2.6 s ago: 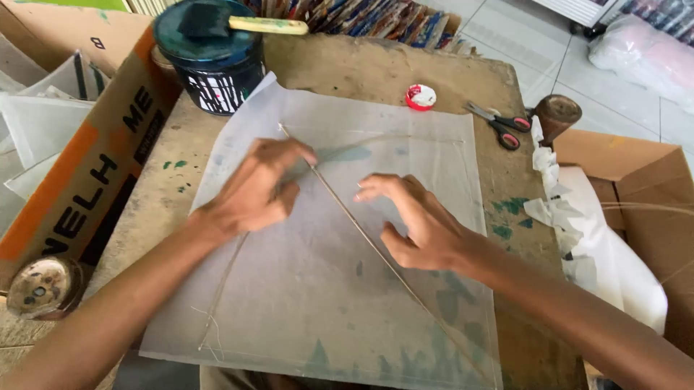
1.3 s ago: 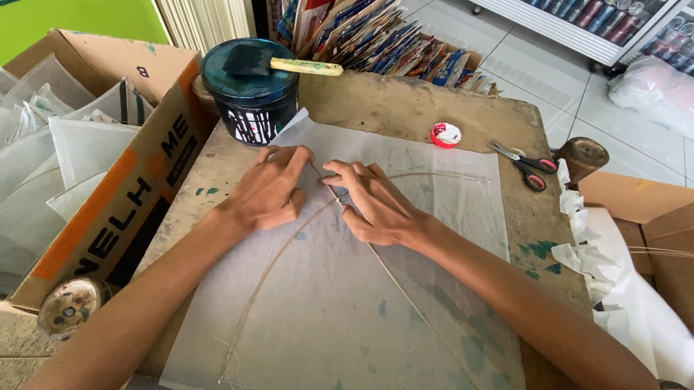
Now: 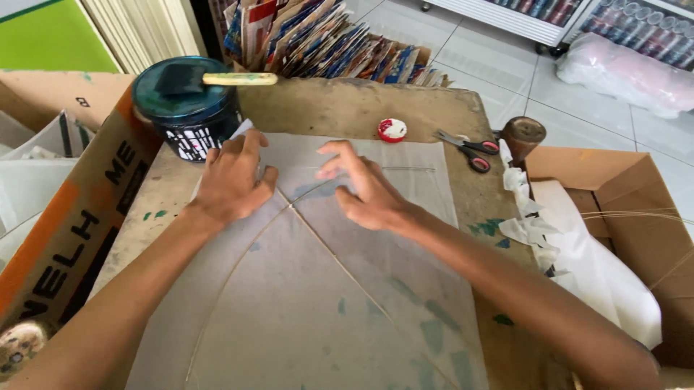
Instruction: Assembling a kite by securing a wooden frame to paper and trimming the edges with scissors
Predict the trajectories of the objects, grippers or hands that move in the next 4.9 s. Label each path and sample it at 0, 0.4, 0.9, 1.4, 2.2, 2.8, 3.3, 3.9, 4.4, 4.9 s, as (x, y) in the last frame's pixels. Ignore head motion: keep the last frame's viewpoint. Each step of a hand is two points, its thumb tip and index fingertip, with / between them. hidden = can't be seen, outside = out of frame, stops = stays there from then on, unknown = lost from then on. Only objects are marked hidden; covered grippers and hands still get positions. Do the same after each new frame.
left hand: (265, 172)/(263, 149) (384, 185)/(382, 164) (414, 192)/(418, 169) (416, 191)/(423, 166) (420, 192)/(431, 169) (410, 173)/(418, 148) (386, 140)/(383, 112) (415, 152)/(424, 136) (419, 147)/(429, 134) (420, 153)/(434, 141)
right hand: (344, 192)/(319, 153) (460, 179)/(452, 149) (454, 175)/(448, 148) (454, 170)/(449, 141) (455, 162)/(460, 116) (436, 149)/(445, 108) (417, 141)/(430, 100) (444, 150)/(449, 112) (445, 145)/(451, 111) (441, 145)/(447, 109)

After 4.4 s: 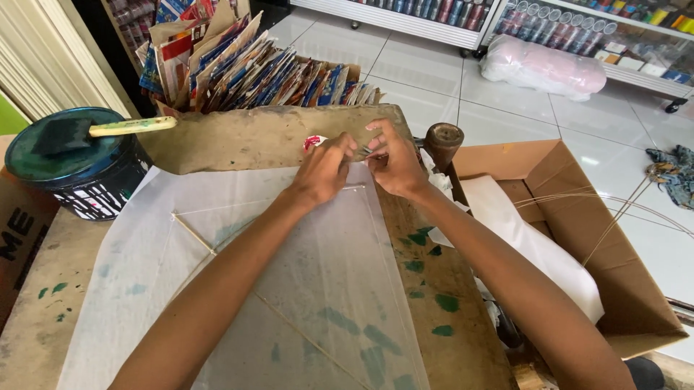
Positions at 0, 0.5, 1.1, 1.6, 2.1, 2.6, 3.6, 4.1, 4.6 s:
left hand: (346, 166)/(354, 152) (347, 173)/(358, 160) (345, 189)/(352, 187) (348, 195)/(356, 189) (346, 197)/(355, 187) (346, 199)/(357, 188) (347, 200)/(357, 192) (345, 202)/(356, 195) (343, 198)/(359, 190)

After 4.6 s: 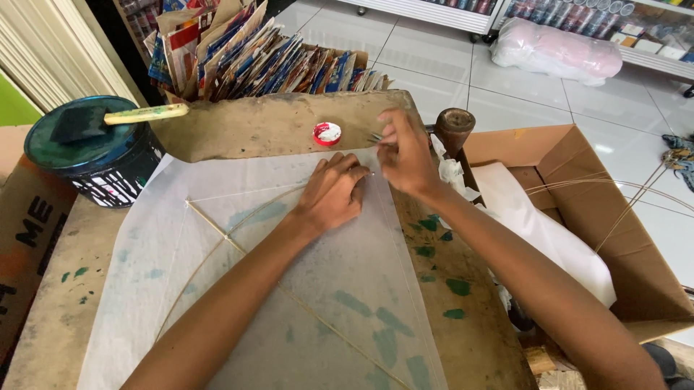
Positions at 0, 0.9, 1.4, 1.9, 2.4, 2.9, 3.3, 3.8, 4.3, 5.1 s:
left hand: (353, 185)/(368, 177) (345, 181)/(354, 168) (345, 181)/(354, 169) (344, 181)/(354, 168) (345, 187)/(353, 171) (344, 182)/(354, 170) (344, 182)/(353, 171) (344, 185)/(355, 173) (331, 175)/(334, 146) (261, 194)/(258, 191)
right hand: (383, 148)/(380, 117) (381, 185)/(360, 147) (386, 185)/(367, 148) (386, 184)/(369, 147) (379, 186)/(362, 149) (387, 183)/(378, 137) (390, 182)/(373, 144) (387, 186)/(367, 152) (404, 166)/(409, 125) (347, 192)/(344, 167)

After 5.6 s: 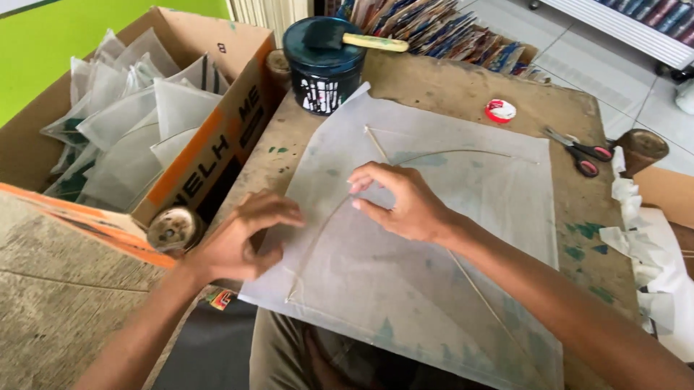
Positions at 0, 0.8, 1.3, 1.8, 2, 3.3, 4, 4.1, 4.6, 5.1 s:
translucent white paper sheet: (418, 233) (418, 233) (418, 233) (418, 233) (418, 233) (399, 224) (405, 212) (403, 209) (417, 208) (417, 208)
bamboo kite frame with string: (425, 214) (425, 214) (425, 214) (425, 214) (425, 214) (414, 210) (416, 201) (417, 199) (422, 193) (422, 193)
left hand: (280, 246)/(307, 225) (256, 313)/(264, 294) (260, 316)/(272, 287) (256, 309)/(264, 286) (311, 188)/(309, 170) (329, 107)/(332, 99) (331, 104)/(332, 93) (334, 110)/(333, 95) (316, 163)/(312, 132) (270, 224)/(280, 185)
right hand: (359, 203)/(349, 183) (300, 261)/(283, 248) (303, 262)/(288, 251) (378, 134)/(373, 122) (401, 123)/(402, 98) (404, 110)/(399, 78) (413, 96)/(410, 69) (418, 96)/(415, 70) (410, 117)/(412, 97) (310, 229)/(300, 221)

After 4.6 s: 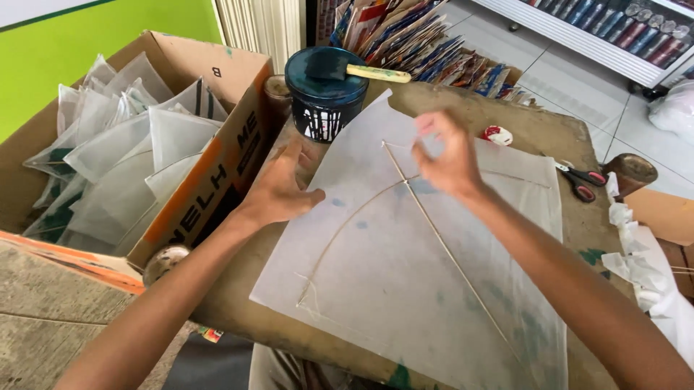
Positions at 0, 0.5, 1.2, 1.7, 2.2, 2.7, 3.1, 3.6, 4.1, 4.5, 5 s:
left hand: (323, 195)/(317, 163) (280, 264)/(287, 220) (270, 278)/(277, 235) (264, 279)/(274, 238) (261, 282)/(274, 242) (258, 282)/(272, 244) (256, 283)/(270, 246) (257, 283)/(272, 249) (258, 281)/(274, 249) (256, 280)/(271, 248) (257, 280)/(268, 250)
right hand: (415, 145)/(417, 125) (321, 266)/(311, 259) (310, 282)/(302, 287) (310, 276)/(298, 286) (311, 274)/(296, 282) (309, 273)/(293, 284) (309, 274)/(299, 291) (308, 277)/(308, 295) (312, 271)/(296, 287) (310, 275)/(305, 294) (305, 275)/(307, 294)

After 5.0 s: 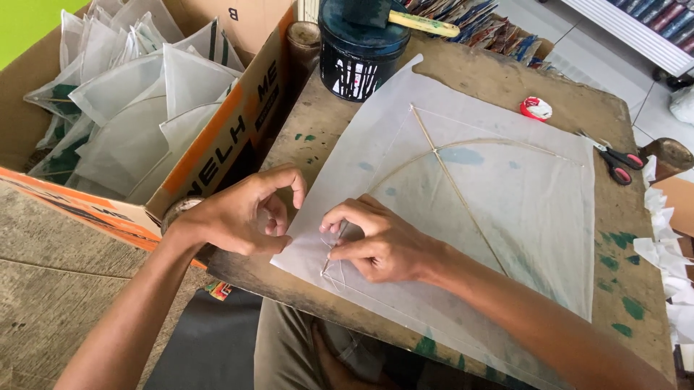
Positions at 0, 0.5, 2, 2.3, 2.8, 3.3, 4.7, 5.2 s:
left hand: (284, 241)/(298, 210) (314, 257)/(320, 227) (326, 276)/(320, 224) (323, 273)/(320, 222) (331, 263)/(329, 214) (330, 261)/(324, 210) (327, 276)/(326, 210) (329, 275)/(327, 208)
right hand: (337, 239)/(337, 259) (357, 239)/(333, 263) (365, 240)/(340, 254) (367, 240)/(343, 254) (369, 240)/(344, 251) (371, 242)/(344, 251) (371, 246)/(343, 251) (375, 238)/(339, 248)

